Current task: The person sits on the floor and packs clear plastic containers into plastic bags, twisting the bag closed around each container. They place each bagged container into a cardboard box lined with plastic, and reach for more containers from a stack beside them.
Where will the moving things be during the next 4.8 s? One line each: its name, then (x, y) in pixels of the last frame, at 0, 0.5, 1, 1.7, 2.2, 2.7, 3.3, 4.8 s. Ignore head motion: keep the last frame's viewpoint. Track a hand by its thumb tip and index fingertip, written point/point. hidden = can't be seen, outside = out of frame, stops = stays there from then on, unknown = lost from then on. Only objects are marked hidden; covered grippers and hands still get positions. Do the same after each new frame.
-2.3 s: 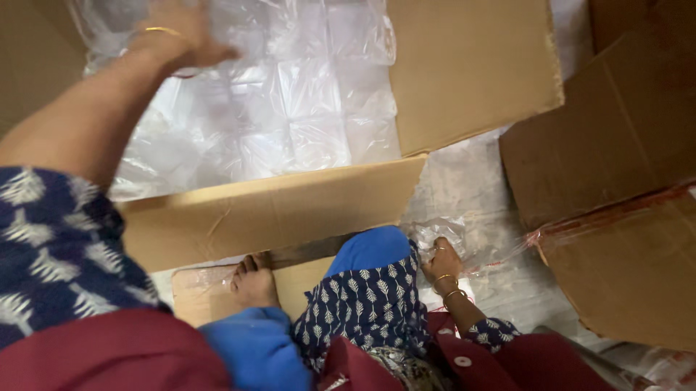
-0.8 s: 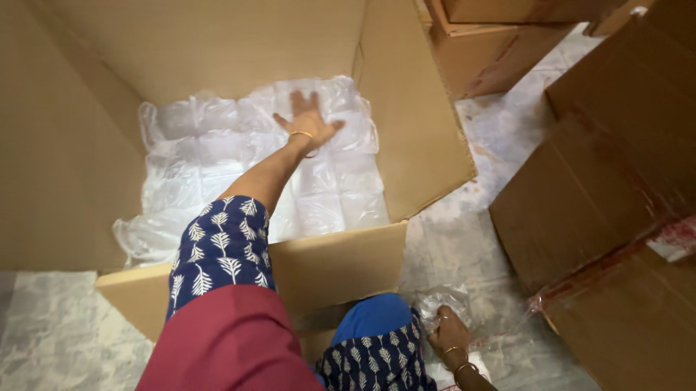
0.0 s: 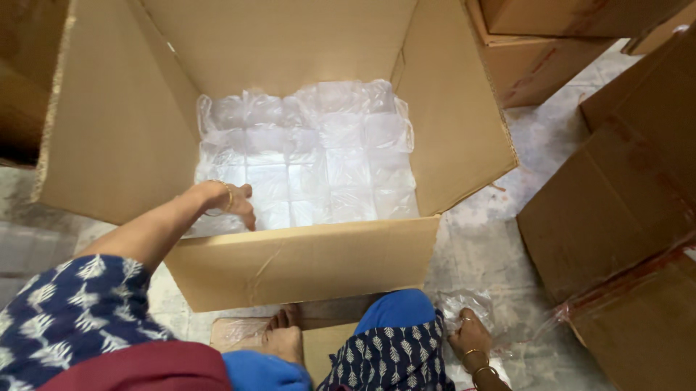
clear plastic bag: (463, 310) (466, 310) (466, 310) (452, 325) (438, 306) (444, 288) (420, 306) (323, 362)
left hand: (251, 230)/(246, 197) (339, 211)/(310, 179) (322, 226)/(319, 191) (318, 232)/(318, 196) (321, 209)/(317, 177) (332, 188)/(327, 161) (251, 211)/(250, 200) (359, 336)/(345, 324)
right hand: (456, 329)/(461, 315) (458, 330)/(462, 313) (456, 329)/(462, 313) (446, 321)/(452, 309) (438, 305)/(443, 295) (437, 287)/(443, 280) (436, 272)/(440, 265) (413, 275)/(421, 277)

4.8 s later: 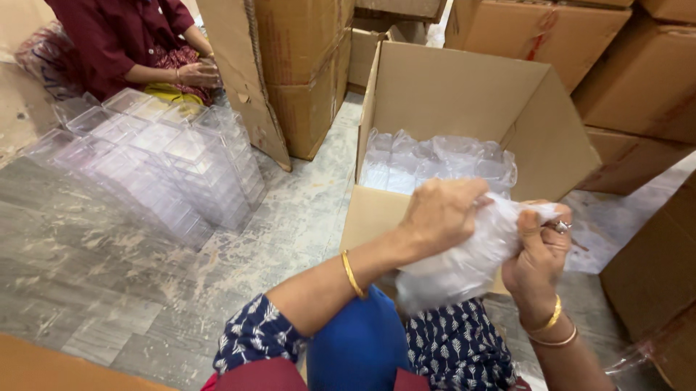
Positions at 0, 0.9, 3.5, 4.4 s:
clear plastic bag: (462, 255) (425, 243) (445, 225) (423, 254)
stack of clear plastic containers: (212, 182) (212, 182) (241, 224) (265, 211)
left hand: (500, 223)/(490, 220) (386, 187)/(381, 186) (256, 223)/(212, 218) (288, 260)/(246, 248)
right hand: (530, 210)/(534, 214) (466, 185)/(464, 196) (458, 176)/(464, 185) (434, 211)/(436, 208)

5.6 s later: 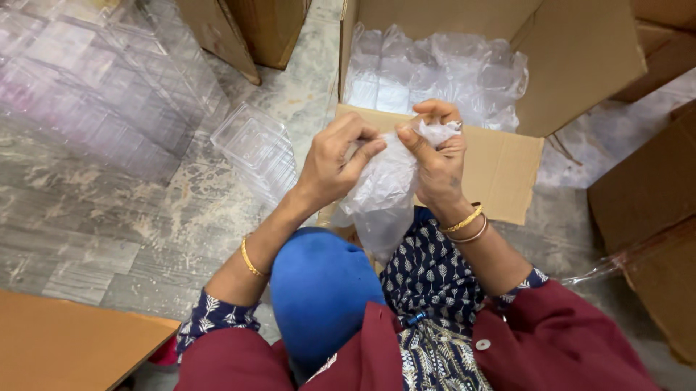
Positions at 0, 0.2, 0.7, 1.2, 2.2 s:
clear plastic bag: (386, 187) (381, 191) (361, 195) (326, 188) (396, 217)
left hand: (383, 144)/(374, 133) (378, 149)/(368, 136) (328, 137)/(329, 149) (269, 169)/(252, 168) (324, 170)/(349, 146)
right hand: (400, 133)/(417, 119) (399, 128)/(405, 127) (375, 125)/(378, 130) (334, 135)/(343, 144) (405, 110)/(390, 130)

